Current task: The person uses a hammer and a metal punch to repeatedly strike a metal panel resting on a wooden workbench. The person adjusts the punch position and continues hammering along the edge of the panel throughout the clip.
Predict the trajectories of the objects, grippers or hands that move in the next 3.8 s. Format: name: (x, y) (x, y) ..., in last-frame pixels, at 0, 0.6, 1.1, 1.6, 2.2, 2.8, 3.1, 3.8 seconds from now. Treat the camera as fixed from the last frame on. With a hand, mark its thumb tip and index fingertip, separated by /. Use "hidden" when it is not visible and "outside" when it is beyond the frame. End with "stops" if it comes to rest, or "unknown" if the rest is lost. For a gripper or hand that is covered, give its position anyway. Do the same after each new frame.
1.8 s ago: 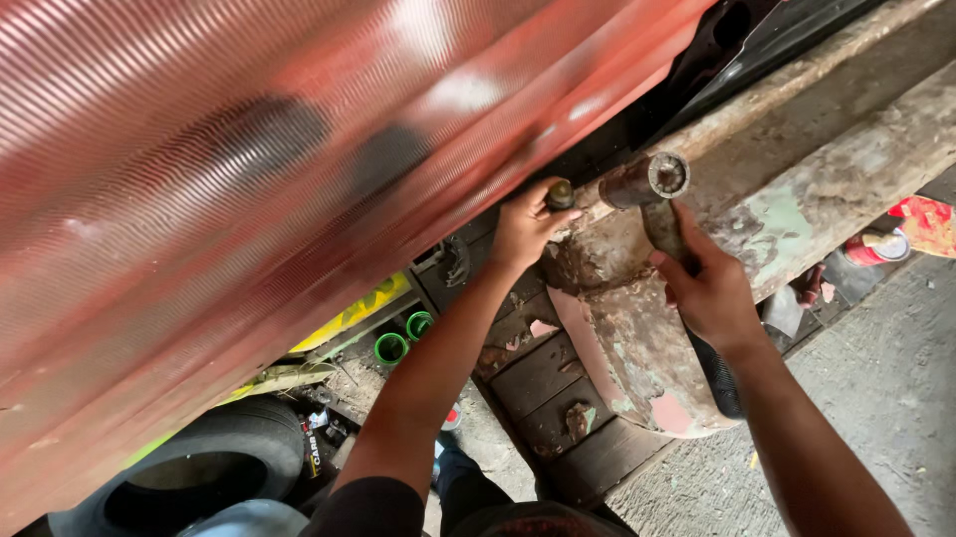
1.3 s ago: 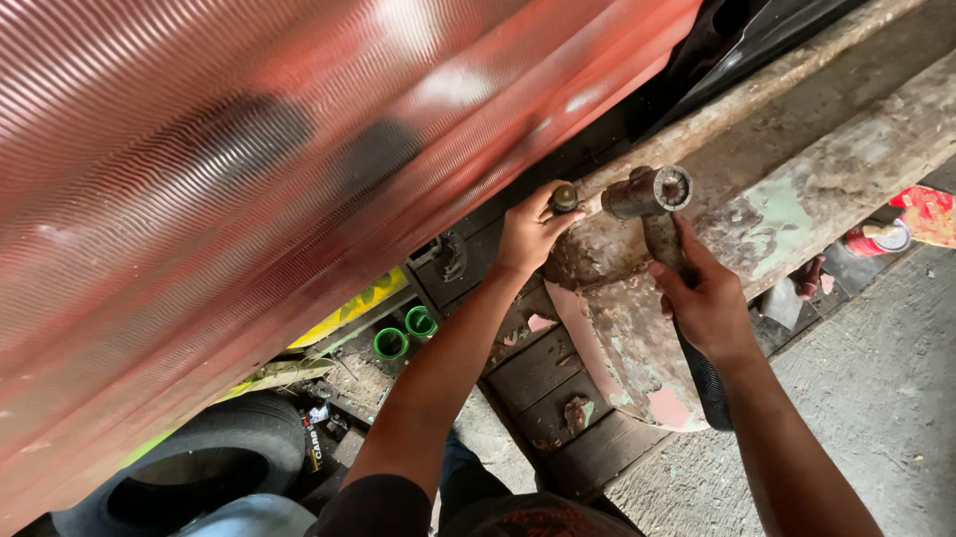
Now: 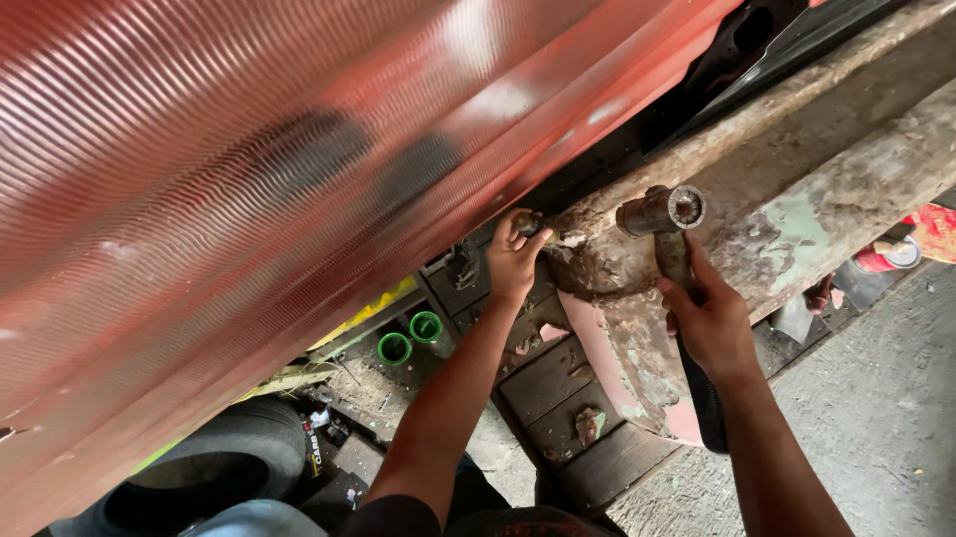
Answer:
metal hammer with black grip: (675, 265) (678, 266) (658, 266) (594, 264) (635, 276) (638, 274) (622, 274) (586, 255)
screwdriver-like punch with black and yellow handle: (530, 225) (539, 221) (544, 222) (543, 214) (513, 229) (512, 232) (516, 232) (509, 237)
left hand: (548, 233)/(532, 214) (556, 230)/(545, 208) (559, 232)/(551, 209) (557, 247)/(548, 215) (528, 236)/(517, 217) (523, 238)/(510, 217) (526, 240)/(515, 218) (524, 252)/(514, 235)
right hand: (659, 285)/(687, 235) (662, 282)/(691, 235) (642, 284)/(669, 235) (600, 290)/(593, 239) (626, 306)/(646, 247) (628, 307)/(650, 246) (613, 303)/(630, 244) (588, 288)/(582, 229)

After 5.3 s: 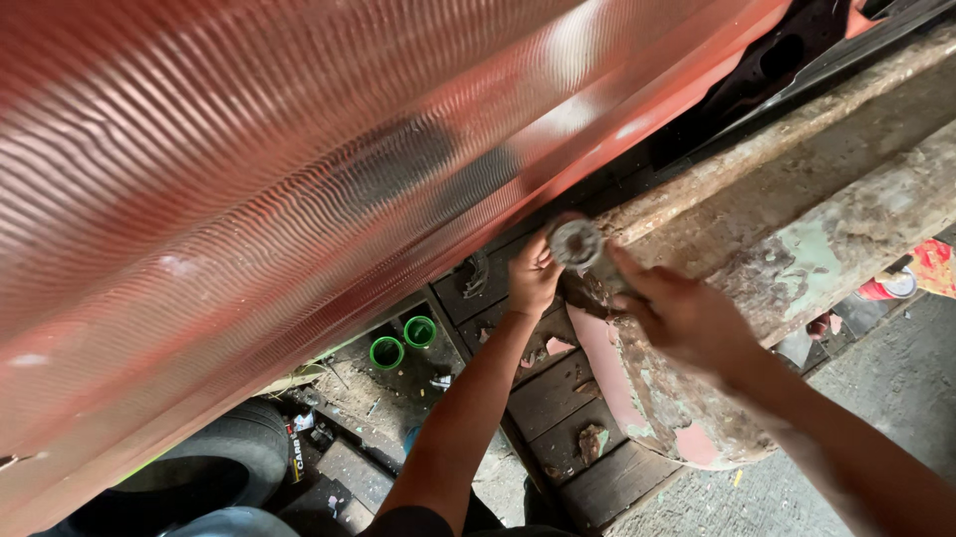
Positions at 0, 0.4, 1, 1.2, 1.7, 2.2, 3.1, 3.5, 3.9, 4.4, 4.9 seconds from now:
metal hammer with black grip: (609, 277) (680, 292) (700, 299) (699, 298) (657, 255) (576, 266) (784, 361) (825, 360) (840, 344) (829, 375) (789, 413)
screwdriver-like punch with black and yellow handle: hidden (540, 250) (540, 239) (548, 238) (549, 238) (548, 242) (548, 250) (562, 232) (557, 230) (585, 243) (563, 268)
left hand: (570, 254)/(560, 227) (542, 249)/(531, 230) (544, 242)/(532, 223) (555, 244)/(545, 224) (555, 242)/(541, 221) (557, 248)/(550, 234) (548, 253)/(535, 231) (567, 239)/(553, 220) (558, 228)/(542, 214) (584, 256)/(589, 231) (563, 279)/(570, 256)
right hand: (614, 302)/(603, 244) (679, 315)/(691, 263) (691, 327)/(710, 271) (690, 325)/(710, 268) (648, 284)/(656, 217) (587, 295)/(561, 235) (768, 386)/(767, 368) (805, 382)/(805, 373) (823, 366)/(823, 345) (809, 396)/(808, 383) (767, 440)/(768, 423)

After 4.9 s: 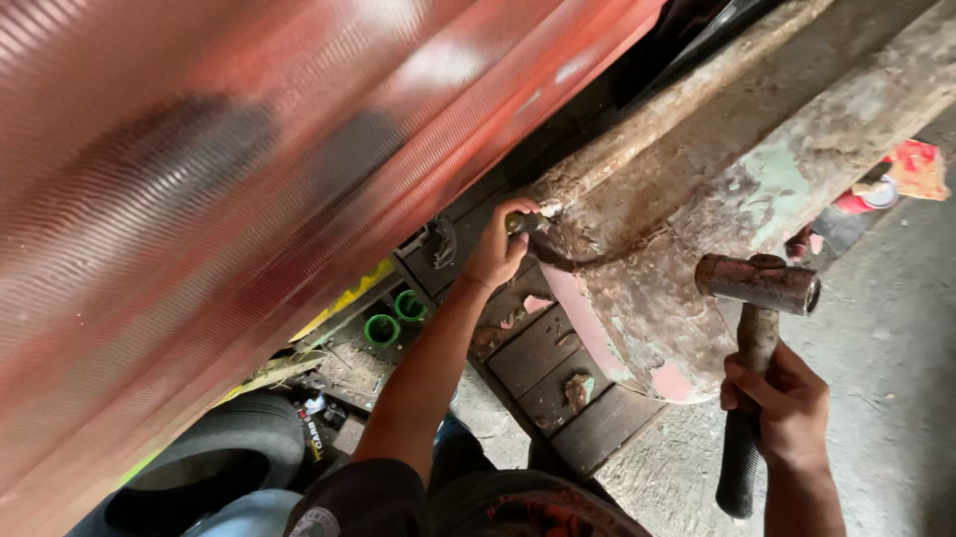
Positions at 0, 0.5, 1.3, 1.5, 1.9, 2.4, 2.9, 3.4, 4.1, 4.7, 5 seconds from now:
metal hammer with black grip: (757, 340) (761, 343) (783, 297) (771, 287) (810, 267) (853, 296) (930, 305) outside outside outside outside
screwdriver-like punch with black and yellow handle: (521, 224) (524, 242) (627, 246) (615, 248) (669, 221) (652, 247) (747, 264) (778, 273) (885, 158) (935, 98) (948, 72)
left hand: (523, 235)/(526, 211) (531, 252)/(526, 228) (636, 256)/(634, 234) (629, 252)/(618, 228) (686, 230)/(675, 204) (672, 247)/(650, 220) (736, 260)/(714, 245) (748, 270)/(752, 263) (876, 159)/(864, 145) (929, 101)/(923, 86) (948, 75)/(934, 66)
right hand: (737, 369)/(738, 353) (736, 369)/(740, 350) (767, 322)/(765, 306) (762, 311)/(760, 279) (800, 295)/(794, 271) (849, 330)/(837, 300) (932, 331)/(913, 321) outside/(955, 303) outside outside outside

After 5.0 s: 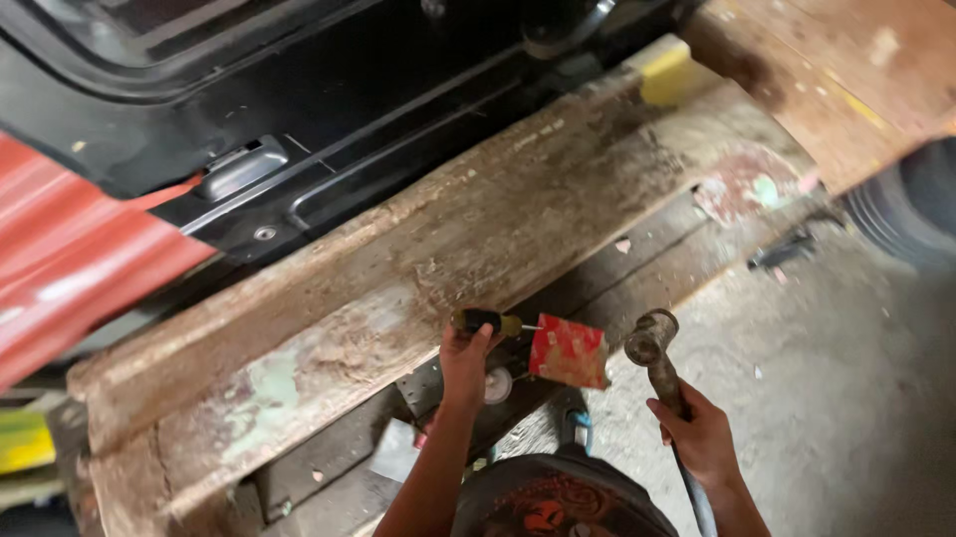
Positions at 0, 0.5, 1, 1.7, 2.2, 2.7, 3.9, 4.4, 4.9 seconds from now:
metal hammer with black grip: (666, 385) (694, 303) (699, 268) (715, 111) (684, 73) (698, 67) stops
screwdriver-like punch with black and yellow handle: (491, 322) (499, 293) (511, 237) (542, 121) (542, 74) (540, 57) (561, 48) stops
left hand: (486, 327)/(479, 314) (495, 294)/(480, 277) (511, 238)/(497, 225) (547, 115)/(533, 115) (554, 76)/(528, 63) (554, 61)/(524, 44) (575, 56)/(554, 32) (575, 61)/(558, 32) (574, 66)/(554, 40)
right hand: (652, 403)/(655, 385) (681, 318)/(683, 315) (687, 283)/(686, 282) (715, 126)/(718, 134) (685, 98)/(677, 96) (693, 94)/(691, 89) stops

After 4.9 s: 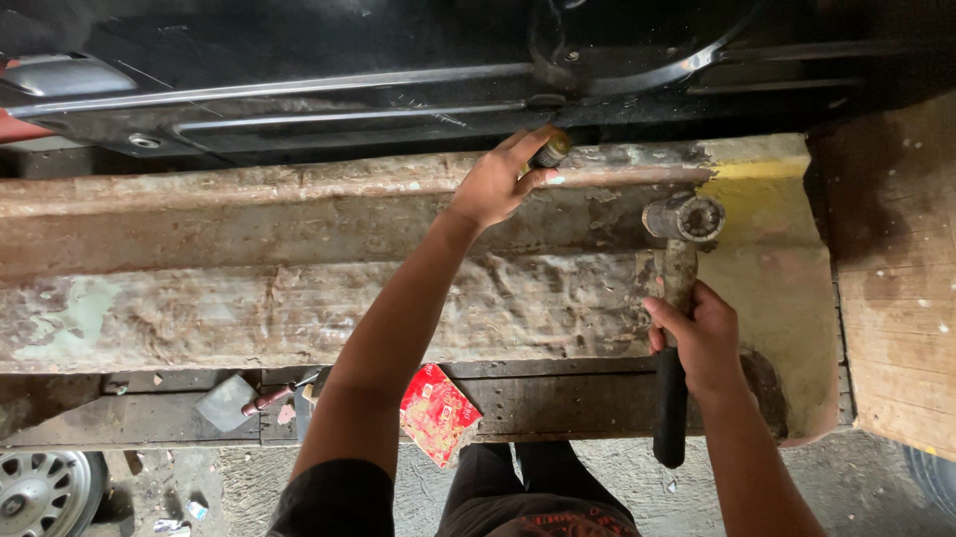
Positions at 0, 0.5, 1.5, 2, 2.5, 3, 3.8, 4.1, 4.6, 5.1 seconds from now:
metal hammer with black grip: (680, 277) (636, 201) (650, 203) (658, 197) (660, 204) (668, 203) (667, 213) (671, 223) (677, 239) (686, 247)
screwdriver-like punch with black and yellow handle: (550, 152) (556, 161) (556, 157) (567, 161) (571, 167) (577, 163) (571, 167) (543, 135) (525, 154) (534, 149)
left hand: (554, 176)/(551, 128) (556, 182)/(557, 136) (553, 182)/(561, 136) (567, 184)/(581, 144) (566, 189)/(586, 152) (569, 186)/(587, 145) (565, 186)/(583, 145) (554, 160)/(552, 115) (540, 177)/(525, 135) (552, 169)/(534, 135)
right hand: (651, 302)/(656, 290) (620, 219)/(623, 226) (638, 218)/(636, 226) (643, 211)/(642, 219) (647, 219)/(644, 224) (651, 220)/(650, 229) (654, 224)/(648, 229) (655, 238)/(654, 253) (664, 252)/(660, 261) (672, 258)/(666, 267)

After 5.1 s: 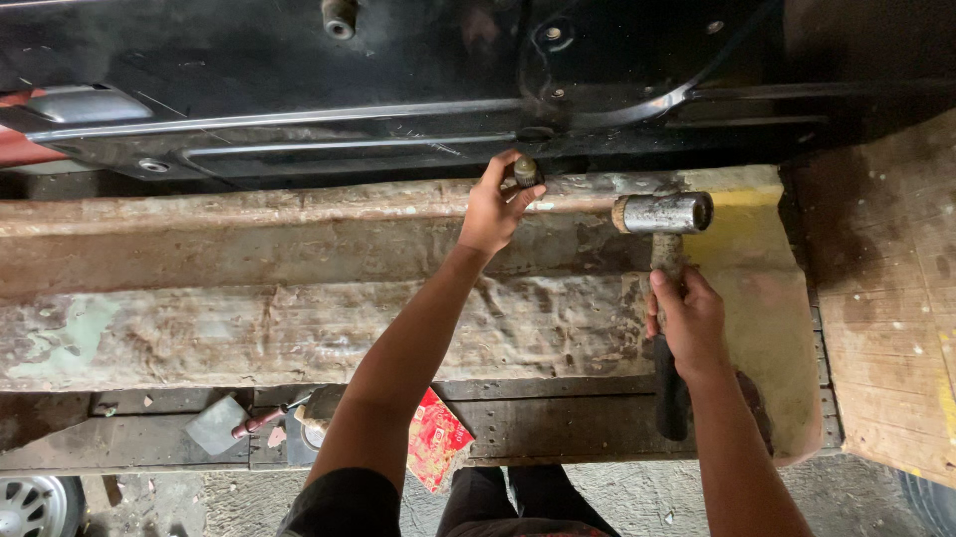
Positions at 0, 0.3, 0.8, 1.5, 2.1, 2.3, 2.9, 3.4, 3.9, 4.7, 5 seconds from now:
metal hammer with black grip: (668, 263) (672, 263) (671, 263) (673, 253) (653, 200) (656, 205) (640, 213) (704, 239) (653, 306) (593, 324) (546, 340)
screwdriver-like punch with black and yellow handle: (524, 172) (533, 175) (540, 176) (547, 169) (562, 174) (561, 170) (560, 192) (495, 179) (437, 290) (455, 373) (357, 376)
left hand: (542, 190)/(524, 158) (549, 194)/(533, 160) (553, 196)/(538, 159) (559, 193)/(547, 153) (571, 195)/(560, 153) (571, 195)/(562, 152) (579, 204)/(574, 164) (511, 191)/(487, 159) (449, 301)/(426, 279) (466, 382)/(451, 349) (377, 388)/(356, 355)
right hand: (655, 273)/(650, 282) (659, 274)/(653, 280) (659, 275)/(653, 279) (658, 265)/(653, 269) (637, 218)/(641, 228) (642, 223)/(642, 228) (628, 231)/(642, 229) (688, 256)/(683, 264) (642, 322)/(636, 322) (584, 342)/(586, 344) (532, 355)/(539, 361)

